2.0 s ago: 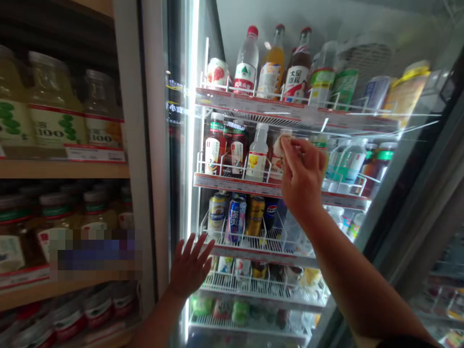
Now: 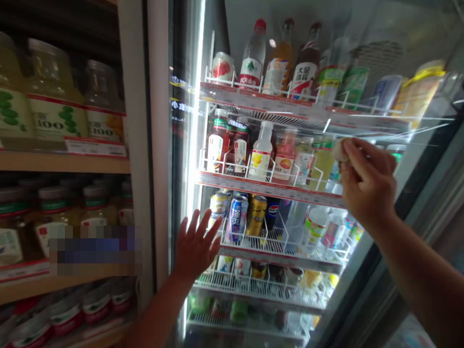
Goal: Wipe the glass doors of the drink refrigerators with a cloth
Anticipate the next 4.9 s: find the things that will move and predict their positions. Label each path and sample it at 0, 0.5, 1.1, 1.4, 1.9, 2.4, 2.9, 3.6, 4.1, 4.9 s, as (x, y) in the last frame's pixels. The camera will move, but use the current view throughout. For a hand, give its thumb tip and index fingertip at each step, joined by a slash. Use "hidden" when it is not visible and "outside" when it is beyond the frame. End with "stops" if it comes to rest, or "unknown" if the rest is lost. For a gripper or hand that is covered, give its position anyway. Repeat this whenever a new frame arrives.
crumpled beige cloth: (341, 150) (282, 179) (262, 149) (220, 188) (268, 168) (286, 203) (305, 217) (336, 231) (365, 219) (367, 152)
right hand: (340, 168)/(343, 146) (302, 183)/(286, 167) (273, 169)/(252, 150) (236, 197)/(210, 185) (276, 193)/(258, 173) (302, 212)/(292, 196) (318, 228)/(304, 218) (342, 241)/(338, 233) (364, 230)/(369, 217) (361, 168)/(368, 146)

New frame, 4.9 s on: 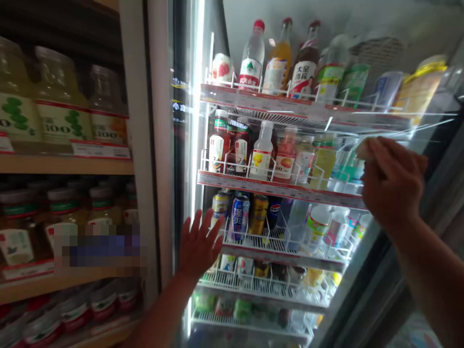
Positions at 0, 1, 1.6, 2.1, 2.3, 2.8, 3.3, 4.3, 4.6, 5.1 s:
crumpled beige cloth: (366, 150) (270, 145) (250, 128) (244, 177) (240, 201) (238, 225) (246, 231) (261, 244) (264, 237) (257, 232)
right hand: (361, 166)/(367, 144) (286, 154)/(266, 130) (257, 152)/(234, 126) (253, 195)/(236, 178) (253, 217)/(233, 205) (248, 246)/(241, 224) (328, 245)/(341, 228) stops

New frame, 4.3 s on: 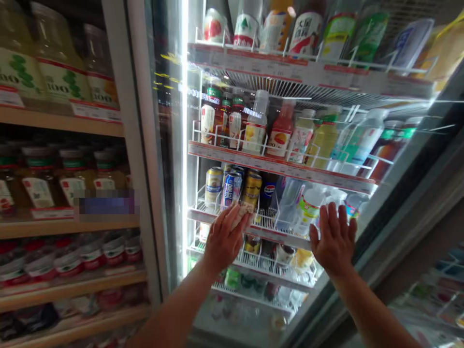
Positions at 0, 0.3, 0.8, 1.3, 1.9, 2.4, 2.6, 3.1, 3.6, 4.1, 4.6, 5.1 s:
crumpled beige cloth: (241, 214) (244, 207) (237, 202) (233, 197) (247, 206) (271, 217) (273, 198) (250, 190) (231, 201) (210, 205) (200, 205) (198, 214)
left hand: (239, 229)/(248, 214) (246, 226)/(254, 210) (239, 219)/(244, 203) (243, 219)/(240, 199) (258, 230)/(261, 211) (278, 241)/(283, 221) (281, 227)/(287, 205) (260, 222)/(264, 199) (243, 227)/(243, 206) (228, 227)/(223, 208) (220, 227)/(214, 207) (201, 238)/(205, 217)
right hand: (310, 224)/(324, 208) (311, 224)/(324, 209) (310, 224)/(323, 208) (309, 225)/(323, 209) (308, 230)/(317, 215) (306, 235)/(305, 220) (309, 236)/(307, 222) (314, 238)/(307, 225) (313, 237)/(307, 226) (313, 237)/(309, 224) (315, 238)/(307, 221) (302, 234)/(319, 214)

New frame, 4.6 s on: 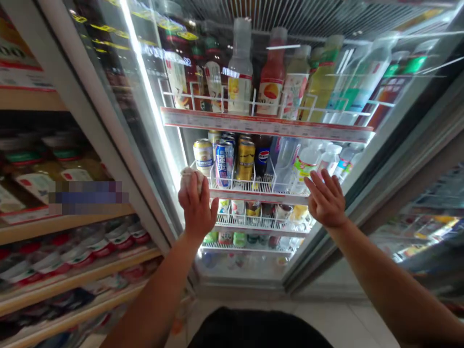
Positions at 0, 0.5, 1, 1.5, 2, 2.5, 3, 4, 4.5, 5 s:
crumpled beige cloth: (191, 181) (192, 191) (199, 178) (208, 173) (206, 169) (195, 165) (186, 161) (174, 148) (191, 155) (155, 115)
left hand: (218, 199)/(207, 180) (201, 212)/(200, 192) (208, 207)/(211, 182) (209, 207)/(218, 182) (216, 212)/(219, 179) (203, 204)/(206, 178) (192, 195)/(189, 172) (181, 182)/(180, 153) (191, 188)/(198, 164) (178, 170)/(177, 130)
right hand: (311, 194)/(304, 179) (299, 191)/(317, 169) (306, 167)/(341, 150) (276, 169)/(335, 150) (272, 172)/(333, 153) (274, 176)/(334, 150) (279, 179)/(336, 151) (273, 178)/(331, 155) (272, 177)/(331, 156) (275, 177)/(330, 152)

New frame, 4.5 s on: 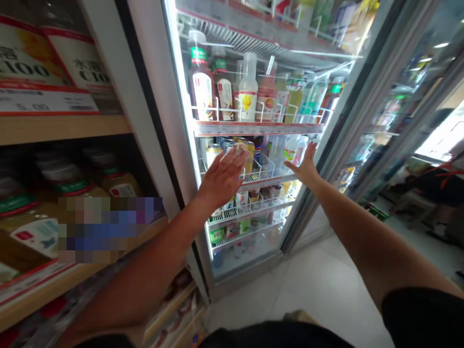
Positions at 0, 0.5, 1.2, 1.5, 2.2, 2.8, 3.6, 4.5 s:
crumpled beige cloth: (239, 155) (227, 128) (224, 130) (244, 168) (232, 186) (257, 201) (270, 215) (266, 212)
left hand: (240, 180)/(250, 160) (242, 166)/(243, 137) (239, 167)/(240, 139) (244, 192)/(256, 174) (244, 200)/(243, 185) (269, 208)/(265, 199) (267, 228)/(276, 218) (263, 223)/(271, 215)
right hand: (283, 162)/(310, 142) (283, 161)/(311, 139) (283, 161)/(311, 140) (284, 161)/(311, 140) (285, 163)/(309, 148) (279, 203)/(287, 193) (284, 203)/(285, 193) (285, 204)/(286, 196)

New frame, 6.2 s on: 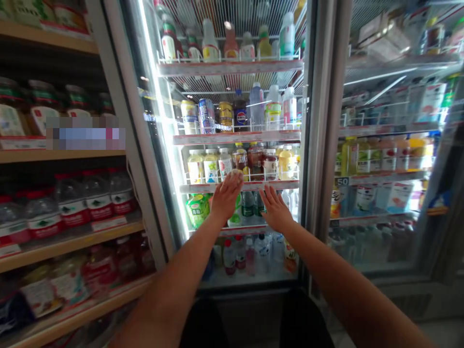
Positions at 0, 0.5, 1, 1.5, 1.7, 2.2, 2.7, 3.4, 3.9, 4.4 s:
crumpled beige cloth: (236, 177) (209, 179) (215, 192) (219, 200) (196, 204) (233, 198) (233, 190) (242, 195) (243, 198) (252, 194)
left hand: (232, 195)/(244, 180) (218, 197)/(220, 179) (219, 209)/(224, 192) (218, 218)/(226, 201) (207, 217)/(203, 199) (231, 216)/(237, 198) (235, 205)/(241, 189) (240, 212)/(248, 195) (240, 212)/(242, 193) (223, 203)/(222, 187)
right hand: (264, 211)/(260, 189) (266, 216)/(260, 192) (267, 217)/(260, 195) (269, 218)/(260, 195) (269, 218)/(260, 194) (268, 218)/(261, 194) (268, 219)/(260, 195) (262, 219)/(260, 197) (251, 206)/(244, 192) (260, 206)/(251, 189)

